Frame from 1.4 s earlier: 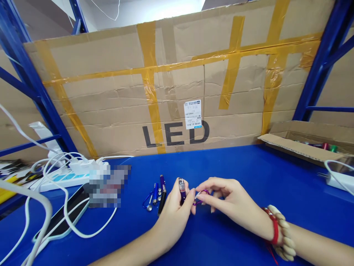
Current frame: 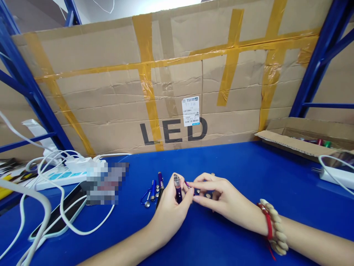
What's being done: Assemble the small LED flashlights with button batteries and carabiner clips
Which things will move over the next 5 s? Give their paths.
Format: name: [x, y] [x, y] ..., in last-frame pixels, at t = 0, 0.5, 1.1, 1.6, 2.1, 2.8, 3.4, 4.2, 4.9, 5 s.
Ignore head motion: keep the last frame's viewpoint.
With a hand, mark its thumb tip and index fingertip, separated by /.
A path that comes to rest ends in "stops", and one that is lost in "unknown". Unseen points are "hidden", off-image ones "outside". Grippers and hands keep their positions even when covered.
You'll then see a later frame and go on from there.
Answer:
purple flashlight body: [178, 188] [176, 185] [176, 186] [181, 191] [182, 192] [180, 186] [195, 192] [193, 189] [194, 185] [198, 173]
magenta carabiner clip: [191, 187] [194, 193] [194, 194] [195, 203] [195, 204] [199, 180] [199, 181] [197, 180] [217, 177] [218, 175]
left hand: [192, 186]/[186, 191] [190, 180]/[183, 189] [190, 181]/[182, 190] [192, 186]/[185, 195] [191, 188]/[185, 198] [192, 182]/[187, 192] [199, 191]/[204, 206] [201, 187]/[201, 206] [200, 190]/[191, 181] [197, 188]/[188, 177]
right hand: [193, 198]/[184, 187] [195, 198]/[185, 199] [197, 198]/[187, 188] [195, 207]/[195, 206] [195, 207]/[196, 210] [201, 185]/[198, 189] [204, 186]/[194, 179] [204, 186]/[191, 180] [202, 173]/[195, 178] [206, 164]/[200, 169]

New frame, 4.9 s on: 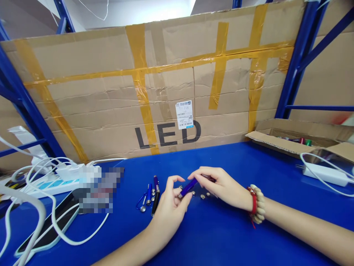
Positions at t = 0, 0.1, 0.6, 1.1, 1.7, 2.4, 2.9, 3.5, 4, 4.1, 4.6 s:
purple flashlight body: [188, 187] [192, 175] [199, 166] [189, 162] stops
magenta carabiner clip: [209, 178] [210, 176] [214, 169] [216, 169] [219, 169] stops
black flashlight body: [155, 203] [155, 203] [155, 203] [155, 203] [162, 194] [174, 181] [184, 188] [183, 185] stops
silver button battery: hidden [193, 193] [193, 193] [193, 193] [193, 193] [193, 193] [194, 192] [193, 192] [194, 175] stops
left hand: [194, 192]/[185, 183] [191, 190]/[183, 179] [192, 200]/[194, 195] [161, 172]/[157, 175] [162, 192]/[163, 189] [175, 181]/[177, 166] [186, 186]/[188, 183] [189, 183]/[181, 181] [189, 186]/[192, 182] [189, 186]/[192, 183] [189, 187]/[192, 185]
right hand: [195, 175]/[189, 179] [200, 166]/[194, 171] [207, 168]/[204, 163] [197, 175]/[194, 177] [198, 183]/[193, 186] [193, 201]/[190, 181] [195, 195]/[191, 191] [195, 192]/[194, 194] [197, 175]/[193, 174] [198, 176]/[194, 174] [198, 179]/[193, 179]

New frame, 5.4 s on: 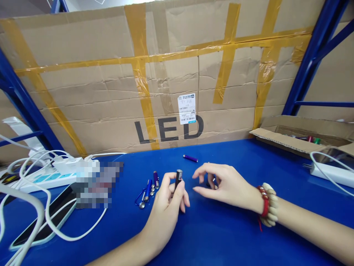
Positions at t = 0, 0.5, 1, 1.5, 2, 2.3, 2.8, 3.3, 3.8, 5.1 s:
black flashlight body: [179, 180] [188, 193] [181, 197] [179, 193] [182, 192] [187, 195] [177, 187] [175, 186] [178, 190] [183, 197]
silver button battery: hidden hidden hidden [198, 182] [195, 181] [193, 189] [202, 167] hidden hidden hidden
silver button battery: hidden hidden hidden hidden hidden hidden hidden hidden [200, 191] [190, 187]
left hand: [185, 181]/[186, 184] [193, 191]/[197, 196] [190, 190]/[193, 207] [190, 187]/[194, 198] [193, 187]/[194, 197] [196, 192]/[201, 200] [186, 182]/[188, 192] [183, 178]/[187, 185] [188, 182]/[194, 191] [193, 189]/[197, 205]
right hand: [196, 190]/[195, 181] [201, 189]/[200, 188] [206, 186]/[199, 188] [202, 183]/[197, 185] [198, 181]/[194, 182] [196, 190]/[192, 191] [202, 167]/[204, 173] [202, 197]/[200, 190] [201, 192]/[197, 189] [196, 189]/[189, 190]

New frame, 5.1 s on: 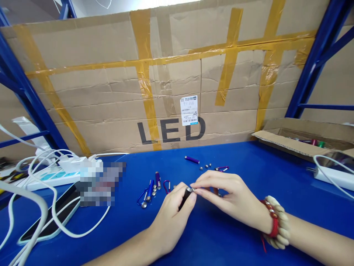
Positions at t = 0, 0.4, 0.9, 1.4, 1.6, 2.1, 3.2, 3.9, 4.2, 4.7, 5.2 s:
left hand: [195, 190]/[199, 205] [198, 194]/[201, 207] [195, 189]/[196, 206] stops
right hand: [198, 190]/[191, 190] [197, 198]/[191, 198] [204, 189]/[214, 186] [202, 200]/[202, 204] [201, 201]/[202, 206] [199, 203]/[203, 210] [193, 208]/[195, 199] [201, 201]/[194, 198] [203, 197]/[193, 197] [200, 194]/[188, 192] [201, 193]/[189, 193]

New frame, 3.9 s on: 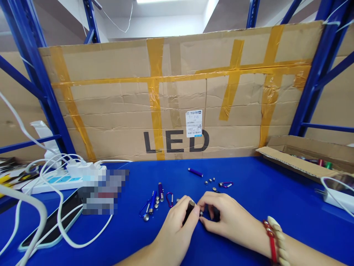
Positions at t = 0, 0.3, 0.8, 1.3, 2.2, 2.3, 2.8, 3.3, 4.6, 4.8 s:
right hand: [205, 218]/[198, 214] [207, 213]/[197, 213] [204, 210]/[192, 207] [205, 209]/[193, 208] [204, 211]/[193, 210] [205, 211]/[193, 209] [202, 210]/[196, 210] [202, 210]/[196, 209] [207, 210]/[196, 208] [208, 210]/[196, 208]

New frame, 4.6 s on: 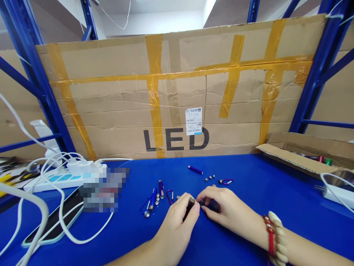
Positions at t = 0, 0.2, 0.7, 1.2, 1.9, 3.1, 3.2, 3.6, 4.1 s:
right hand: [207, 207]/[196, 204] [208, 206]/[196, 205] [210, 206]/[197, 207] [207, 204]/[193, 206] [200, 205]/[194, 208] [201, 207]/[197, 212] stops

